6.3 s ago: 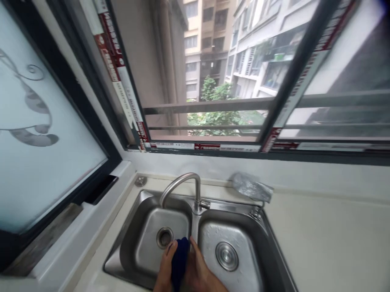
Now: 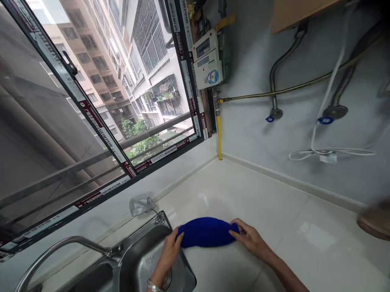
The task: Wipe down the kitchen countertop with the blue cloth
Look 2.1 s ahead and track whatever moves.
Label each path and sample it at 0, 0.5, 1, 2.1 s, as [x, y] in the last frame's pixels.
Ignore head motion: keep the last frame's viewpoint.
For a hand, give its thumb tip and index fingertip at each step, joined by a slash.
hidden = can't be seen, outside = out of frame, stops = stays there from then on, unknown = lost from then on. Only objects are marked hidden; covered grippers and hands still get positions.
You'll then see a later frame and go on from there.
blue cloth: [207, 232] [226, 251] [222, 254] [217, 227]
left hand: [183, 233]/[187, 228] [186, 279]/[194, 272] [194, 249]/[196, 240] [192, 252]/[196, 251]
right hand: [230, 230]/[228, 230] [260, 260]/[254, 258] [240, 237]/[236, 235] [249, 242]/[245, 239]

